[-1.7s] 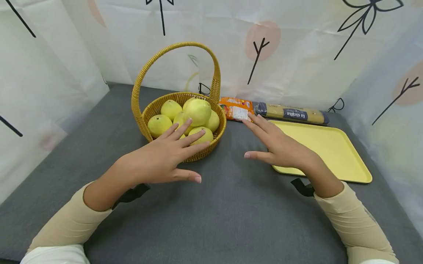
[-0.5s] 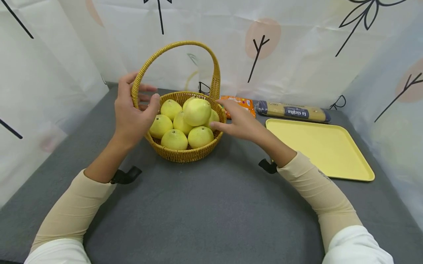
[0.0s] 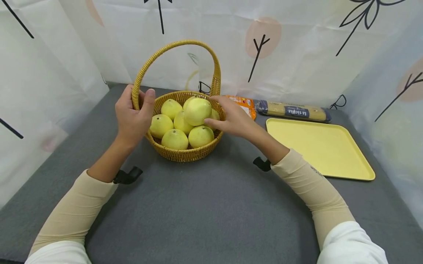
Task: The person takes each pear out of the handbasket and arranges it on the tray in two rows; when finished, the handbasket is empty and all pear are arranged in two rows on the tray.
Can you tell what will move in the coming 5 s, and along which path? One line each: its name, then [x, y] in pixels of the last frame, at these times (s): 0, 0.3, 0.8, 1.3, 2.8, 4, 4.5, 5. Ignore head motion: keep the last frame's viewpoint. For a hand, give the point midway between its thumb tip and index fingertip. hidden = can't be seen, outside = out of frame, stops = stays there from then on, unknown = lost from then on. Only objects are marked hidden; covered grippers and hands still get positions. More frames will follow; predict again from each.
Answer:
yellow-green pear: [198, 111] [198, 111] [198, 111] [201, 111] [278, 112] [280, 120] stops
left hand: [145, 96] [146, 108] [151, 128] [152, 132] stops
right hand: [206, 109] [204, 110] [199, 109] [200, 108] [278, 111] [253, 103] [205, 119] [192, 134]

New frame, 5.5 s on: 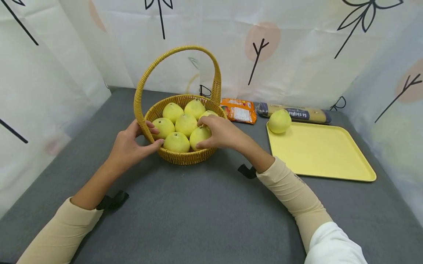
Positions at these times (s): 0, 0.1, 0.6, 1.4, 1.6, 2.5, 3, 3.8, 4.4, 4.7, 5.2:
yellow-green pear: [200, 139] [200, 138] [201, 138] [202, 137] [202, 137] [214, 123] [211, 125] [200, 136] [203, 132] [210, 126] [228, 122]
right hand: [195, 137] [195, 137] [196, 137] [196, 136] [196, 135] [210, 119] [216, 119] [194, 133] [197, 131] [206, 123] [227, 119]

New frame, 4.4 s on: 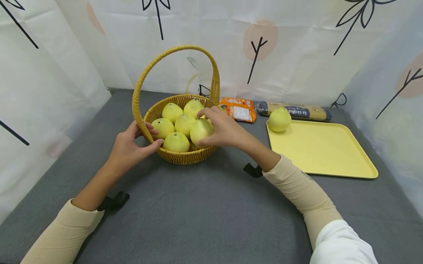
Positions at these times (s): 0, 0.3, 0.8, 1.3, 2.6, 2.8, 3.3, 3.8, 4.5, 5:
yellow-green pear: [202, 132] [209, 126] [228, 122] [234, 124] [301, 100] [306, 102] [309, 112] [302, 121] stops
right hand: [196, 130] [205, 123] [226, 118] [233, 121] [303, 93] [308, 96] [308, 107] [302, 117] [301, 115] [299, 98]

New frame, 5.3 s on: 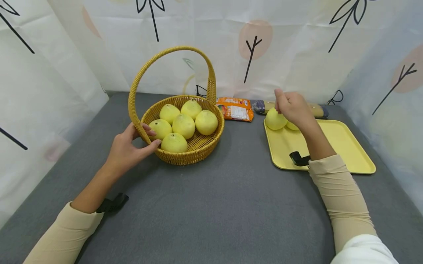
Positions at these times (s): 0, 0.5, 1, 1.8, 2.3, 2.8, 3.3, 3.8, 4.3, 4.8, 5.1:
yellow-green pear: [206, 122] [206, 122] [206, 122] [206, 122] [207, 121] [209, 116] [216, 112] [230, 114] [266, 106] [302, 91] [307, 92]
right hand: [277, 101] [229, 111] [208, 119] [205, 122] [206, 122] [208, 117] [215, 111] [230, 112] [265, 105] [304, 91] [308, 91]

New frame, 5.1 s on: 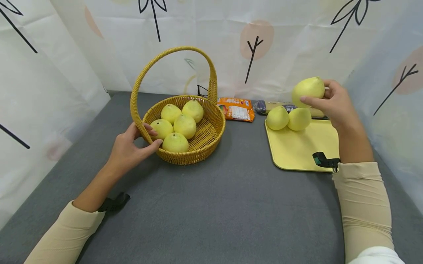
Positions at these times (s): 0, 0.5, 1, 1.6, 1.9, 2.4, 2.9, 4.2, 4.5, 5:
yellow-green pear: [308, 92] [320, 95] [330, 107] [323, 120] stops
right hand: [309, 92] [319, 90] [331, 103] [327, 114] [326, 116] [325, 115] [301, 98] [191, 105] stops

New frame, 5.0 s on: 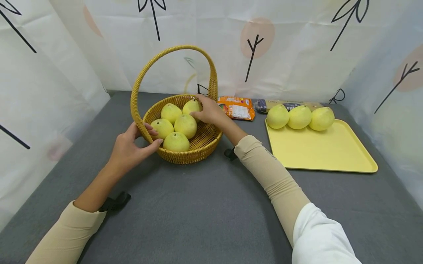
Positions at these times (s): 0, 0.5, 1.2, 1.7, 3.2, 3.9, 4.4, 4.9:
yellow-green pear: [192, 110] [193, 107] [192, 101] [192, 103] [231, 119] [322, 80] [350, 79] [357, 98]
right hand: [190, 103] [189, 102] [194, 90] [190, 92] [234, 106] [334, 64] [366, 66] [368, 87]

